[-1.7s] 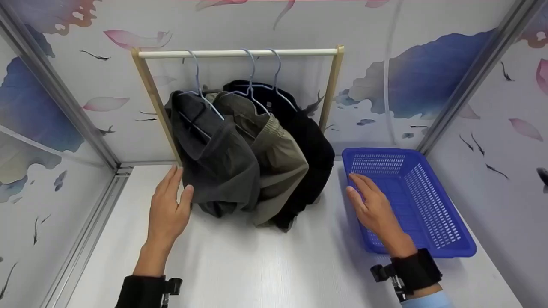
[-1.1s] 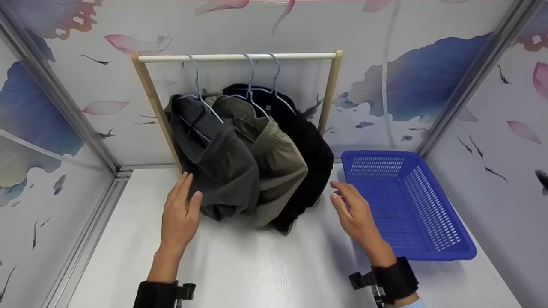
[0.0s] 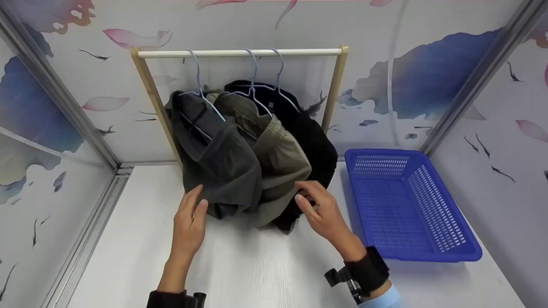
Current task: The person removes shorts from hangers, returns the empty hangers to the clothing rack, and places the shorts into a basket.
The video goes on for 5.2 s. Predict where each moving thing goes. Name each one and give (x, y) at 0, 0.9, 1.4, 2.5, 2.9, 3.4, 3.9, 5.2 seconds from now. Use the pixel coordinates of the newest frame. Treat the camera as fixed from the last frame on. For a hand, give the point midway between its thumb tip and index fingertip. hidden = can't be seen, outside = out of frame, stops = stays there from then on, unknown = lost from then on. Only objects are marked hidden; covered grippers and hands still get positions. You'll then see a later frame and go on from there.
dark gray shorts: (218, 159) (218, 159) (218, 159) (218, 159) (218, 158) (217, 157) (219, 156) (230, 154)
light blue wire hanger: (201, 107) (201, 107) (201, 107) (201, 107) (202, 106) (203, 107) (204, 106) (219, 101)
left hand: (208, 193) (204, 186) (204, 179) (206, 178) stops
right hand: (300, 191) (277, 168) (268, 160) (248, 160) (254, 161) (259, 153) (267, 151) (286, 152)

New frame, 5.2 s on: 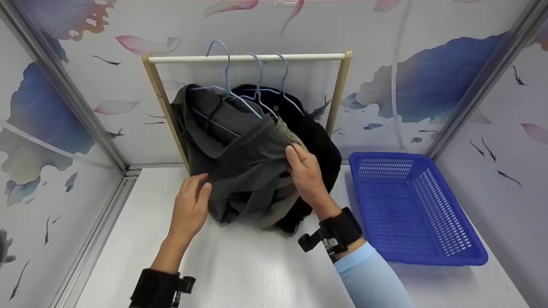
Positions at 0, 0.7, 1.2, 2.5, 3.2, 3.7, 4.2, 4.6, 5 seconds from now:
dark gray shorts: (235, 156) (244, 169) (249, 181) (270, 215) (275, 224) (274, 229) (270, 232) (272, 234) (272, 237)
light blue wire hanger: (225, 104) (238, 124) (247, 144) (266, 188) (276, 195) (280, 201) (284, 205) (286, 211) (288, 212)
right hand: (290, 155) (299, 169) (309, 185) (344, 216) (349, 220) (348, 220) (340, 214) (331, 216) (336, 213)

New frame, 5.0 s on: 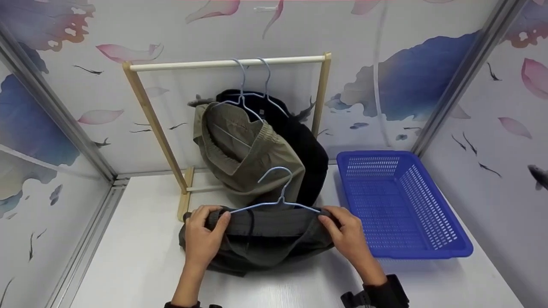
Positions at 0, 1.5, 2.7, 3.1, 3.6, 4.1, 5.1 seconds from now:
light blue wire hanger: (277, 214) (281, 227) (284, 228) (285, 227) (286, 228) (283, 228) (281, 223)
left hand: (232, 210) (224, 208) (215, 202) (219, 205) (217, 205) (210, 206) (213, 211)
right hand: (324, 213) (316, 231) (319, 235) (321, 235) (319, 236) stops

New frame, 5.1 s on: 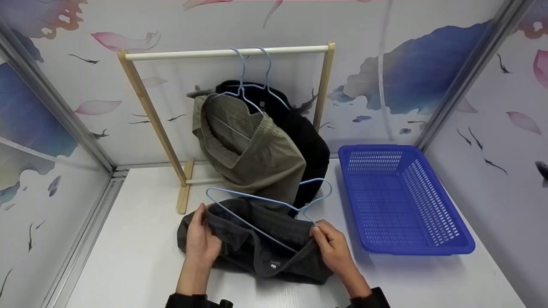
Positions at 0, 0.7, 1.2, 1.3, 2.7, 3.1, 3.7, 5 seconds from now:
light blue wire hanger: (281, 217) (279, 217) (278, 215) (278, 214) (271, 219) (265, 218) (261, 219) (255, 217)
left hand: (211, 205) (220, 205) (221, 208) (219, 208) (288, 214) (282, 213) (278, 213) (272, 211)
right hand: (316, 231) (314, 230) (310, 225) (309, 224) (299, 224) (303, 224) (306, 225) (310, 221)

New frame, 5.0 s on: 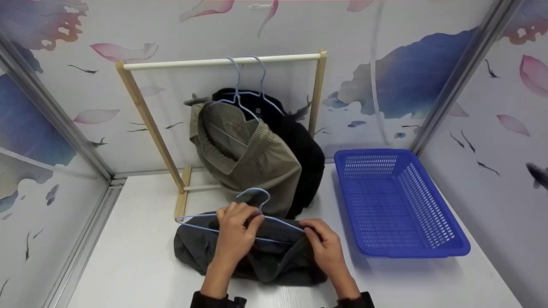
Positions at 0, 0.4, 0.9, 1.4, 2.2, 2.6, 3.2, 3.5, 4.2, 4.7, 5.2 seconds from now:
light blue wire hanger: (252, 222) (250, 214) (251, 205) (252, 204) (247, 204) (246, 204) (244, 206) (243, 207) (239, 204) (244, 205) (248, 206)
left hand: (268, 216) (266, 206) (265, 197) (264, 195) (260, 195) (258, 196) (258, 198) (258, 199) (251, 198) (256, 198) (261, 199)
right hand: (307, 225) (306, 218) (306, 205) (307, 203) (313, 203) (316, 204) (320, 209) (325, 208) (326, 211) (321, 210) (310, 225)

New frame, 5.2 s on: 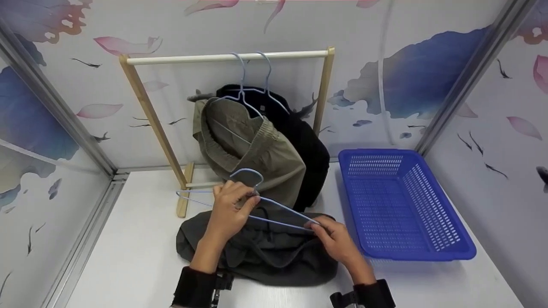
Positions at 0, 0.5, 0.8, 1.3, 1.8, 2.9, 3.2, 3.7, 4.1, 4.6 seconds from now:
light blue wire hanger: (251, 204) (254, 205) (258, 199) (263, 195) (264, 195) (243, 171) (238, 155) (229, 131) (223, 117) (216, 109)
left hand: (264, 198) (261, 194) (256, 193) (244, 202) (231, 207) (221, 208) (221, 204) stops
right hand: (313, 225) (314, 231) (317, 230) (318, 231) (316, 233) (294, 212) (288, 199) (280, 174) (275, 160) (267, 152)

